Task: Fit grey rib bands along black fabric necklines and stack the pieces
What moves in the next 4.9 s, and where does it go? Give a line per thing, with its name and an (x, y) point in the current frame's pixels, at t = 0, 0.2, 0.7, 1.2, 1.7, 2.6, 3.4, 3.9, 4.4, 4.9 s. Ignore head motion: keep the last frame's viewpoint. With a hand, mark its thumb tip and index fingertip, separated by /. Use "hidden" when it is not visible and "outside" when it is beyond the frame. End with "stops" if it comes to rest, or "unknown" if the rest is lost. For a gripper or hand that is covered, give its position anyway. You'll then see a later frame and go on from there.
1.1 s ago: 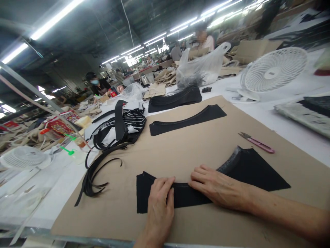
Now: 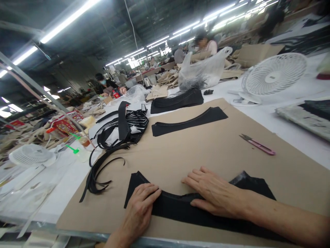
black fabric neckline piece: (193, 212) (188, 214) (196, 217) (194, 217) (193, 219) (193, 220) (194, 221) (192, 220) stops
dark grey rib band: (179, 198) (175, 199) (186, 199) (188, 201) (188, 204) (188, 204) (189, 206) (184, 205) stops
left hand: (151, 198)/(163, 191) (158, 195)/(164, 185) (177, 202)/(185, 200) (180, 202)/(190, 206) (174, 214)/(185, 198) (176, 213)/(186, 199) (177, 219)/(187, 202) (163, 212)/(169, 199) (167, 217)/(181, 199) (167, 218)/(176, 203)
right hand: (194, 203)/(186, 190) (190, 209)/(187, 197) (195, 201)/(194, 201) (197, 204)/(196, 211) (198, 209)/(196, 211) (199, 210)/(195, 211) (200, 211)/(196, 213) stops

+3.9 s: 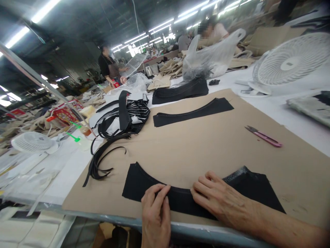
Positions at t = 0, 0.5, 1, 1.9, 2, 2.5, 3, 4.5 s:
black fabric neckline piece: (192, 206) (192, 205) (190, 205) (196, 207) (196, 206) (203, 210) (203, 214) (202, 202)
dark grey rib band: (185, 192) (186, 192) (185, 192) (189, 193) (190, 193) (195, 196) (188, 197) (199, 195)
left hand: (164, 197)/(169, 186) (167, 202)/(181, 186) (167, 203)/(177, 190) (175, 207)/(180, 193) (172, 206)/(179, 193) (189, 223)/(199, 211) (189, 225)/(198, 211) (222, 226)/(228, 215)
right hand: (201, 198)/(196, 201) (199, 198)/(193, 199) (200, 197)/(195, 200) (211, 195)/(210, 189) (211, 196)/(212, 190) (214, 196)/(213, 195) (197, 198)/(200, 197) (239, 196)/(237, 201)

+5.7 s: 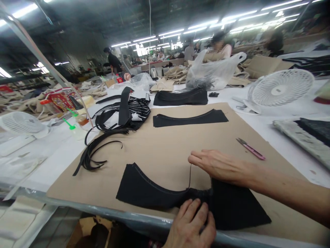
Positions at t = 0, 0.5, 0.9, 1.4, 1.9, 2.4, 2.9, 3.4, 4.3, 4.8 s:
black fabric neckline piece: (193, 197) (181, 197) (187, 199) (187, 209) (202, 211) (201, 213) (201, 215) (189, 205) (181, 209) (182, 211)
dark grey rib band: (190, 183) (189, 181) (193, 183) (198, 189) (198, 199) (179, 194) (187, 202) (191, 201) (184, 200) (184, 201)
left hand: (209, 224)/(213, 214) (210, 225)/(215, 209) (234, 236)/(226, 211) (233, 240)/(232, 218) (206, 238)/(202, 212) (207, 238)/(203, 212) (207, 236)/(202, 208) (206, 238)/(214, 232) (146, 196)/(151, 184) (159, 213)/(170, 200)
right hand: (200, 161)/(196, 168) (193, 158)/(184, 164) (193, 160)/(187, 166) (200, 192)/(207, 180) (211, 199)/(220, 210) (173, 178)/(176, 187) (190, 189)/(199, 206) (216, 205)/(235, 223) (220, 198)/(226, 211) (218, 198)/(224, 208)

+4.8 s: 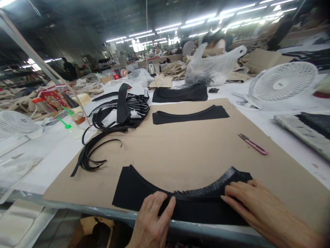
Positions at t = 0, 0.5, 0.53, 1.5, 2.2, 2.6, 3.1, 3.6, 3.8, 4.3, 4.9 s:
black fabric neckline piece: (187, 209) (183, 209) (183, 209) (180, 202) (182, 207) (181, 207) (182, 207) (180, 205) (181, 204) (180, 205) (179, 208)
dark grey rib band: (188, 199) (178, 196) (177, 196) (173, 191) (171, 193) (171, 193) (172, 193) (175, 193) stops
left hand: (163, 212)/(174, 198) (162, 214)/(173, 199) (163, 214)/(173, 198) (163, 214)/(173, 199) (164, 214)/(174, 198) (163, 214)/(173, 199) (166, 214)/(174, 197) (168, 210)/(171, 195) (167, 212)/(170, 196) (167, 211)/(169, 195) (169, 216)/(172, 201)
right hand: (223, 194)/(229, 204) (186, 194)/(186, 196) (184, 193)/(185, 196) (178, 179)/(176, 185) (175, 187)/(173, 193) (177, 186)/(174, 192) (179, 185)/(177, 189) (214, 176)/(210, 177) (222, 184)/(214, 180) (199, 192)/(203, 193) (187, 192)/(194, 200)

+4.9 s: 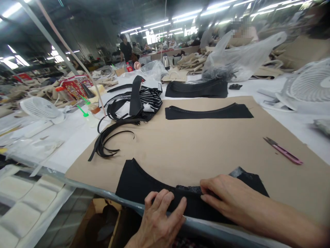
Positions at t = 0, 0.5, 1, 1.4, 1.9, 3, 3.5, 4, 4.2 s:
dark grey rib band: (190, 194) (190, 193) (188, 192) (180, 193) (179, 192) (173, 191) (168, 191) (175, 195) (180, 191)
left hand: (182, 213)/(186, 199) (187, 214)/(187, 198) (186, 213)/(186, 198) (181, 218)/(181, 201) (179, 218)/(180, 200) (182, 221)/(181, 200) (183, 217)/(182, 201) (181, 216)/(183, 196) (180, 220)/(185, 207)
right hand: (203, 193)/(210, 202) (205, 193)/(209, 201) (201, 191)/(205, 200) (190, 193)/(193, 201) (184, 190)/(190, 202) (172, 182)/(174, 192) (161, 187)/(169, 196) (174, 201)/(184, 211) (187, 195)/(189, 203)

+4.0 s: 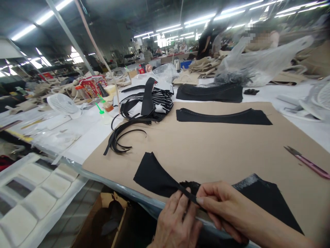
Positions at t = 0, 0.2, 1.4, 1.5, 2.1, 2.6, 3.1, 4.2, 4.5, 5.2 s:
black fabric neckline piece: (204, 209) (206, 209) (192, 201) (192, 201) (195, 203) (201, 205) (204, 204) (204, 205) (205, 205) (202, 197)
dark grey rib band: (190, 196) (194, 192) (186, 188) (186, 188) (188, 189) (195, 190) (204, 194) stops
left hand: (196, 217)/(197, 197) (194, 220)/(200, 208) (168, 193)/(175, 181) (168, 193)/(174, 181) (171, 196)/(176, 184) (193, 205)/(197, 191) (193, 205)/(199, 193) (192, 205)/(197, 195) (191, 207)/(199, 196) (209, 209)/(217, 198)
right hand: (190, 200)/(200, 211) (201, 197)/(203, 205) (200, 188)/(202, 196) (200, 188)/(202, 196) (200, 188)/(203, 195) (201, 190)/(203, 191) (220, 195)/(225, 203) (220, 193)/(222, 201) (221, 192)/(222, 200) (226, 197)/(228, 197)

